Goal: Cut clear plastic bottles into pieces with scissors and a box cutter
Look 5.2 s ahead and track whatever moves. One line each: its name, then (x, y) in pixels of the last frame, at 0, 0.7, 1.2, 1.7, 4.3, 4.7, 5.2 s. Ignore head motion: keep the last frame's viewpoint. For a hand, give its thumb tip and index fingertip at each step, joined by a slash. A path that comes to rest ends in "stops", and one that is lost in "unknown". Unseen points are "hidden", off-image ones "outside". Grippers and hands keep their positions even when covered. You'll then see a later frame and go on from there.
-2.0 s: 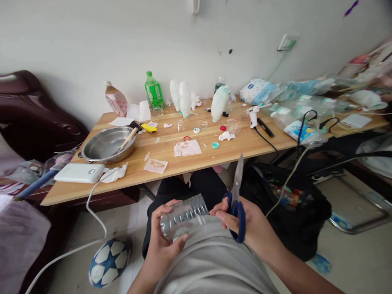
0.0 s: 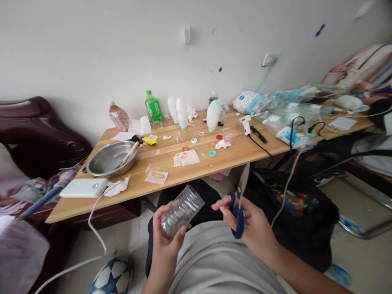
clear ribbed plastic bottle section: (183, 211) (194, 217) (185, 216) (171, 204) (166, 204) (179, 188) (185, 175)
blue-handled scissors: (238, 203) (233, 191) (253, 195) (214, 248) (247, 150) stops
yellow and black box cutter: (148, 140) (148, 140) (148, 140) (148, 140) (138, 141) (171, 123) (216, 181)
left hand: (183, 223)/(167, 209) (193, 237)/(182, 216) (171, 224)/(173, 210) (165, 210)/(158, 198) (163, 212)/(156, 199) (180, 197)/(170, 185) (185, 181)/(176, 172)
right hand: (219, 209)/(219, 208) (213, 205)/(219, 203) (243, 197)/(238, 202) (213, 263)/(212, 246) (143, 140)/(145, 134) (176, 124)/(176, 123) (226, 191)/(222, 182)

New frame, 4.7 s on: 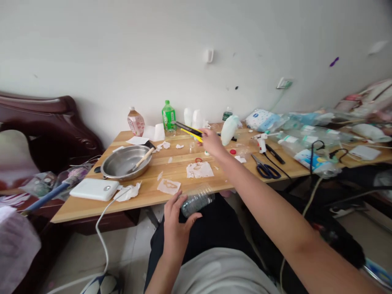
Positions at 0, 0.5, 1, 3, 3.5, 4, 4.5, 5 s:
clear ribbed plastic bottle section: (197, 202) (202, 188) (202, 187) (178, 151) stops
yellow and black box cutter: (192, 133) (241, 199) (259, 190) hidden hidden (272, 163) (269, 187) (234, 196)
white tissue: (156, 132) (156, 132) (156, 132) (154, 131) (153, 127) (224, 140) (216, 195) (217, 211)
left hand: (197, 212)/(187, 197) (201, 195)/(193, 183) (201, 194)/(194, 182) (165, 110)/(162, 111) (163, 110)/(160, 110) (234, 153)/(241, 135) (207, 202)/(210, 192) unknown
right hand: (197, 134)/(195, 133) (251, 213)/(243, 201) (255, 207)/(245, 193) unknown

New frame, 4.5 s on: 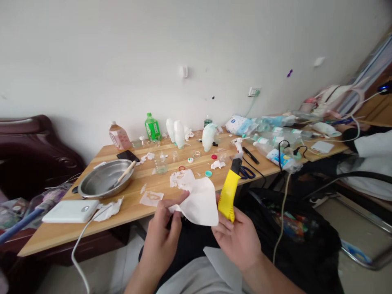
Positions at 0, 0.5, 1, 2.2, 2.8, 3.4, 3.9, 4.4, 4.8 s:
yellow and black box cutter: (230, 190) (201, 203) (198, 234) (164, 218) (172, 209) (169, 215) (168, 222) (159, 219) (146, 217)
white tissue: (198, 202) (203, 217) (201, 214) (186, 223) (188, 226) (184, 225) (197, 237) (191, 203) (169, 224)
right hand: (222, 204)/(225, 202) (217, 208)/(213, 201) (217, 213)/(215, 198) (201, 232)/(192, 236) (189, 227)/(182, 206) (194, 234)/(182, 223) (207, 236)/(196, 229) (197, 220)/(193, 189) (186, 240)/(166, 237)

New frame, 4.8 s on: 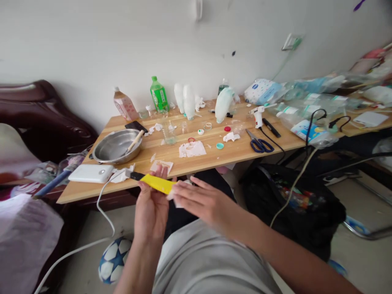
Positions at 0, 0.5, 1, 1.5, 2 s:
yellow and black box cutter: (155, 183) (151, 191) (168, 195) stops
white tissue: (178, 190) (228, 227) (219, 197) (171, 198) (210, 189)
left hand: (136, 182)/(151, 173) (125, 190)/(141, 179) (149, 186)/(163, 180) (164, 189)/(172, 180) (151, 185)/(161, 176)
right hand: (194, 205)/(175, 201) (234, 230)/(234, 230) (226, 200)/(224, 191) (183, 205)/(169, 211) (216, 195)/(211, 193)

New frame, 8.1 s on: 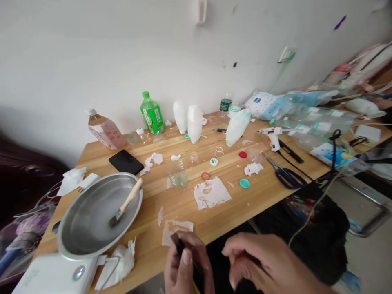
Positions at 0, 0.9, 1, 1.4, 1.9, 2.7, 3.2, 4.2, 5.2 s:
clear ribbed plastic bottle section: (178, 173) (181, 177) (186, 179) outside outside outside outside outside outside
yellow and black box cutter: (186, 260) outside (313, 293) outside outside outside outside outside outside
left hand: (185, 246)/(198, 249) (191, 176)/(168, 166) (195, 175)/(174, 167) outside/(247, 251) outside outside outside/(259, 283) outside/(244, 279) outside/(252, 281)
right hand: (226, 261)/(230, 273) outside/(283, 283) outside/(285, 278) outside outside outside outside outside outside

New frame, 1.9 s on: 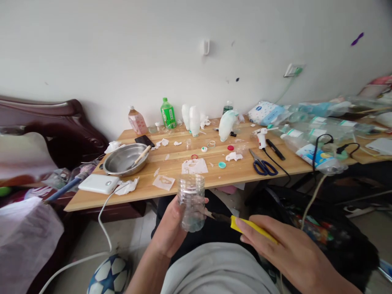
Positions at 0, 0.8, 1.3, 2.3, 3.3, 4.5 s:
clear ribbed plastic bottle section: (192, 202) (193, 202) (190, 200) (189, 203) (196, 208) (197, 240)
yellow and black box cutter: (246, 226) (239, 227) (241, 226) (239, 227) (239, 232) (231, 276)
left hand: (178, 204)/(199, 196) (206, 226)/(200, 194) (204, 214)/(192, 193) (198, 217)/(185, 192) (198, 224)/(191, 197) (201, 261)/(198, 237)
right hand: (260, 237)/(239, 222) (258, 236)/(229, 225) (262, 237)/(232, 224) (263, 241)/(229, 226) (264, 241)/(229, 227) outside/(217, 265)

